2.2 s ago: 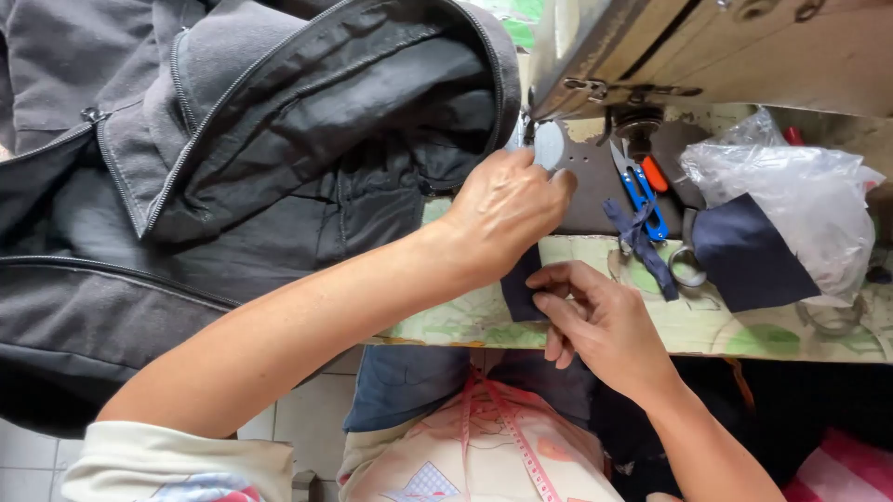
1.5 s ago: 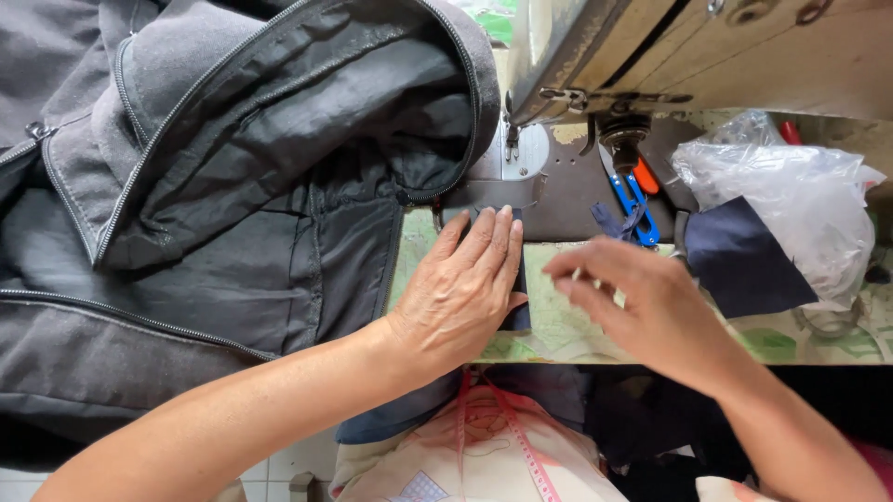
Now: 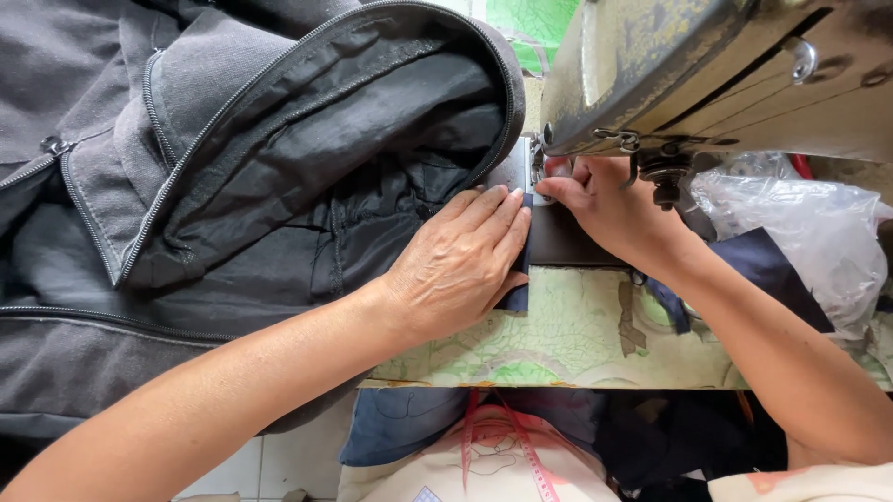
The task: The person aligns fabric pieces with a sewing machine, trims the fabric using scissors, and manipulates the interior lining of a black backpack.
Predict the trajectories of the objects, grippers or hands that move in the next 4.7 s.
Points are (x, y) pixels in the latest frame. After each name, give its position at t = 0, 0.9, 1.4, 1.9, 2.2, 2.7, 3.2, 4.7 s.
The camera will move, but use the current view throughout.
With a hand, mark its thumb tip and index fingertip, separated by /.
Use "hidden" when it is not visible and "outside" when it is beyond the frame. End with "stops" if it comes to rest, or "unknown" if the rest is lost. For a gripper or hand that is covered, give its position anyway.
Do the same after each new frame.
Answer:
folded navy fabric strip: (518, 251) (532, 290) (528, 345) (550, 352) (553, 361) (516, 296) (523, 280) (521, 235)
left hand: (528, 274)/(527, 212) (535, 264)/(515, 256) (510, 353)/(521, 337) (519, 350)/(525, 331) (519, 342)/(533, 328) (527, 238)/(516, 236) (531, 268)/(523, 267) (538, 258)/(539, 191)
right hand: (545, 184)/(588, 203) (543, 305)/(549, 274) (574, 344)/(575, 340) (594, 361)/(599, 358) (599, 372)/(601, 370) (539, 333)/(536, 313) (552, 352)/(538, 338) (574, 201)/(565, 183)

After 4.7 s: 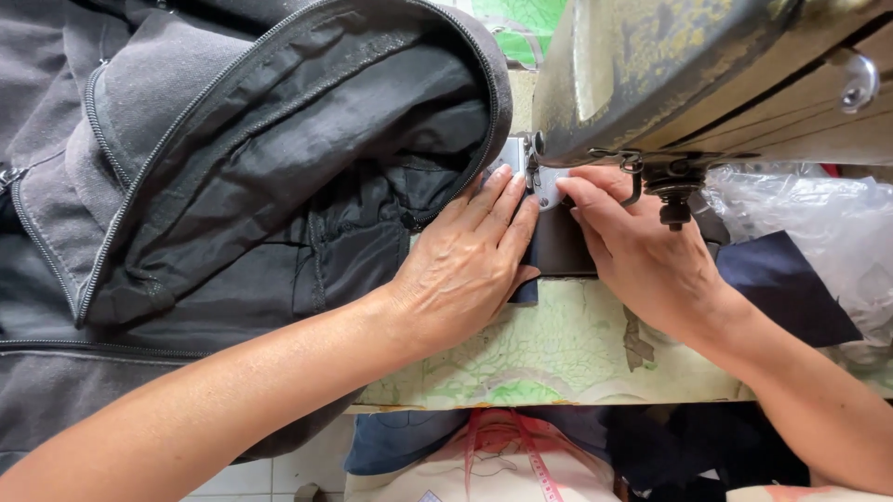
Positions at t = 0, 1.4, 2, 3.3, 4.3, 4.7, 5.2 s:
folded navy fabric strip: (519, 244) (517, 216) (511, 209) (509, 143) (502, 105) (510, 144) (505, 173)
left hand: (538, 268)/(537, 197) (545, 259)/(527, 198) (518, 260)/(524, 260) (514, 207)/(523, 195) (489, 152)/(492, 170) (472, 112)/(509, 99) (487, 149)/(488, 147)
right hand: (576, 206)/(566, 186) (586, 212)/(541, 204) (575, 262)/(538, 257) (597, 215)/(540, 201) outside outside outside

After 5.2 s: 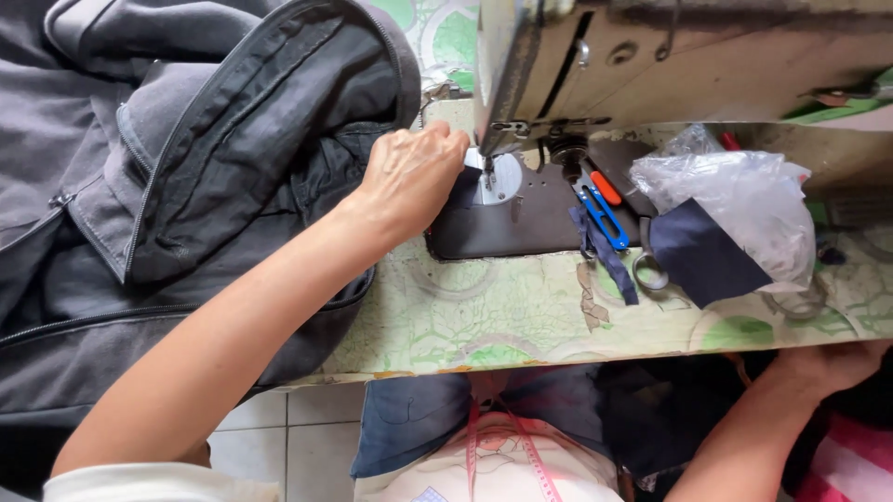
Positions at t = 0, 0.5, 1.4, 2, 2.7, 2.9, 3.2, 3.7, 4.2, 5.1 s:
folded navy fabric strip: (465, 181) (465, 184) (408, 389) (431, 397) (431, 400) (435, 398) (430, 386) (459, 328) (501, 331) (506, 333)
blue thread snips: (599, 209) (599, 209) (599, 209) (589, 197) (471, 331) (461, 337) (510, 306) (595, 252) stops
left hand: (448, 163)/(448, 161) (417, 165)/(439, 166) (418, 360)/(412, 364) (421, 386)/(432, 378) (421, 386)/(434, 369) (421, 388)/(434, 365) (420, 387)/(427, 378) (461, 347)/(447, 333) (443, 321)/(437, 307) (457, 327)/(462, 315)
right hand: (878, 315)/(871, 270) (884, 317)/(878, 273) (841, 318)/(840, 323) (611, 199)/(599, 179) (447, 334)/(459, 327) (448, 325)/(453, 332) (584, 262)/(546, 236) (502, 366)/(510, 328) (557, 324)/(573, 307) (560, 329)/(566, 316)

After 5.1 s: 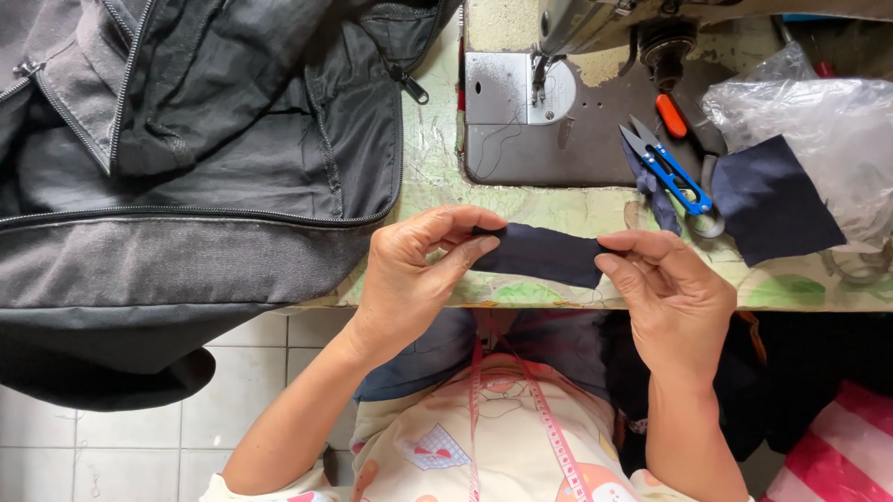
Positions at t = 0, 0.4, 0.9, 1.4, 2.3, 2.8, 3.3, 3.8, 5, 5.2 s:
folded navy fabric strip: (544, 255) (540, 249) (512, 219) (509, 190) (521, 186) (517, 184) (517, 172) (519, 141) (520, 128) (519, 129)
left hand: (493, 242)/(500, 229) (491, 235)/(494, 226) (496, 157)/(486, 163) (510, 141)/(508, 112) (530, 183)/(529, 140) (520, 191)/(527, 139) (520, 176)/(529, 124) (523, 148)/(529, 89) (513, 136)/(532, 99) (510, 136)/(532, 93)
right hand: (602, 258)/(612, 243) (604, 249)/(606, 244) (559, 258)/(559, 261) (538, 234)/(541, 259) (577, 112)/(577, 99) (561, 72)/(561, 95) (566, 109)/(548, 98) (576, 97)/(552, 76) (622, 118)/(571, 65) (619, 105)/(570, 65)

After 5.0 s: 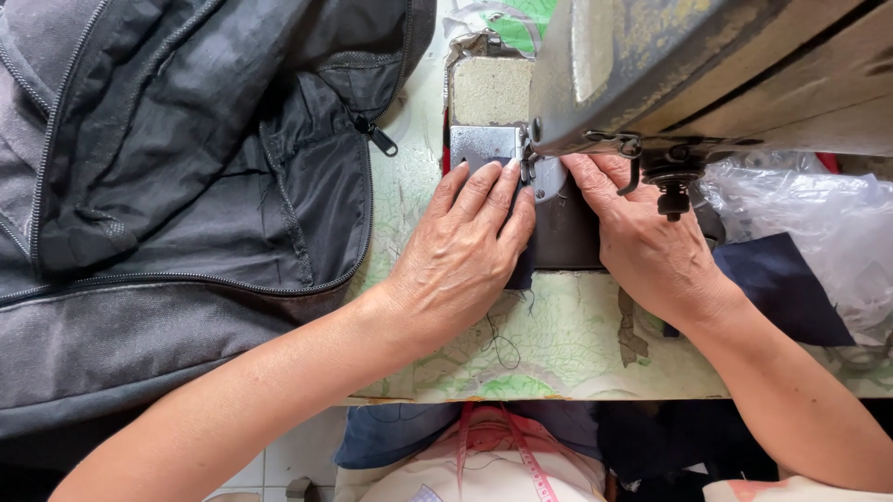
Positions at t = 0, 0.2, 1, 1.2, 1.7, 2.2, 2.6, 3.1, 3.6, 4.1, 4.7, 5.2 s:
folded navy fabric strip: (516, 226) (515, 227) (510, 215) (511, 212) (511, 212) (506, 213) (507, 211) (503, 209) (502, 219) (499, 221) (503, 209) (503, 185)
left hand: (509, 234)/(529, 196) (506, 234)/(529, 190) (523, 279)/(534, 259) (527, 267)/(531, 267) (514, 263)/(523, 266) (521, 279)/(527, 266) (503, 274)/(518, 259) (520, 259)/(514, 244) (519, 279)/(517, 286) (506, 300)/(516, 284) (513, 312)/(518, 271) (511, 314)/(521, 244)
right hand: (624, 211)/(570, 154) (621, 198)/(569, 156) (571, 215)/(540, 205) (558, 232)/(531, 219) (572, 213)/(535, 207) (545, 219)/(522, 220) (533, 246)/(519, 236) (530, 253)/(519, 239) (547, 244)/(523, 247) (574, 222)/(522, 223) (560, 250)/(521, 244) (586, 224)/(525, 221)

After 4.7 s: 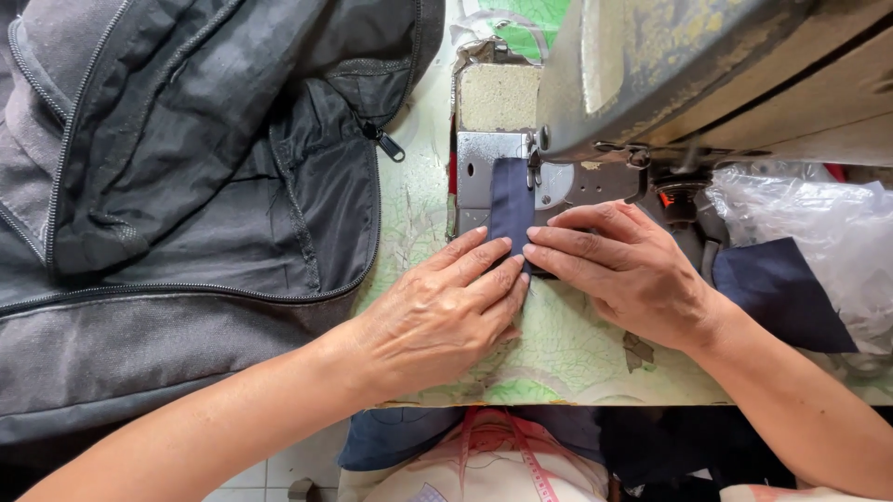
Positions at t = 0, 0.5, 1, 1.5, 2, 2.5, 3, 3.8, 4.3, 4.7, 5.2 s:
folded navy fabric strip: (511, 215) (511, 190) (509, 162) (508, 141) (503, 117) (496, 95) (508, 148) (483, 138) (386, 208) (414, 346) (411, 350)
blue thread snips: (672, 249) (672, 249) (672, 249) (672, 249) (672, 249) (672, 249) (672, 249) (672, 249) (672, 249) (666, 235) (553, 255)
thin knotted navy fabric scrap: hidden hidden hidden hidden hidden hidden hidden (673, 308) (673, 308) (651, 258) (521, 317)
left hand: (521, 318)/(525, 277) (518, 319)/(529, 250) (513, 298)/(526, 220) (513, 286)/(526, 202) (523, 275)/(521, 177) (464, 144)/(503, 140) (496, 131)/(511, 107) (426, 119)/(457, 119) (364, 179)/(353, 184) (414, 330)/(400, 346) (407, 332)/(404, 342)
right hand: (568, 256)/(529, 250) (593, 229)/(533, 227) (590, 226)/(536, 212) (582, 219)/(537, 202) (576, 215)/(537, 195) (603, 195)/(577, 173) (569, 226)/(561, 211) (628, 199)/(613, 176) (663, 242)/(676, 235) (681, 263)/(667, 242) (529, 276)/(529, 262)

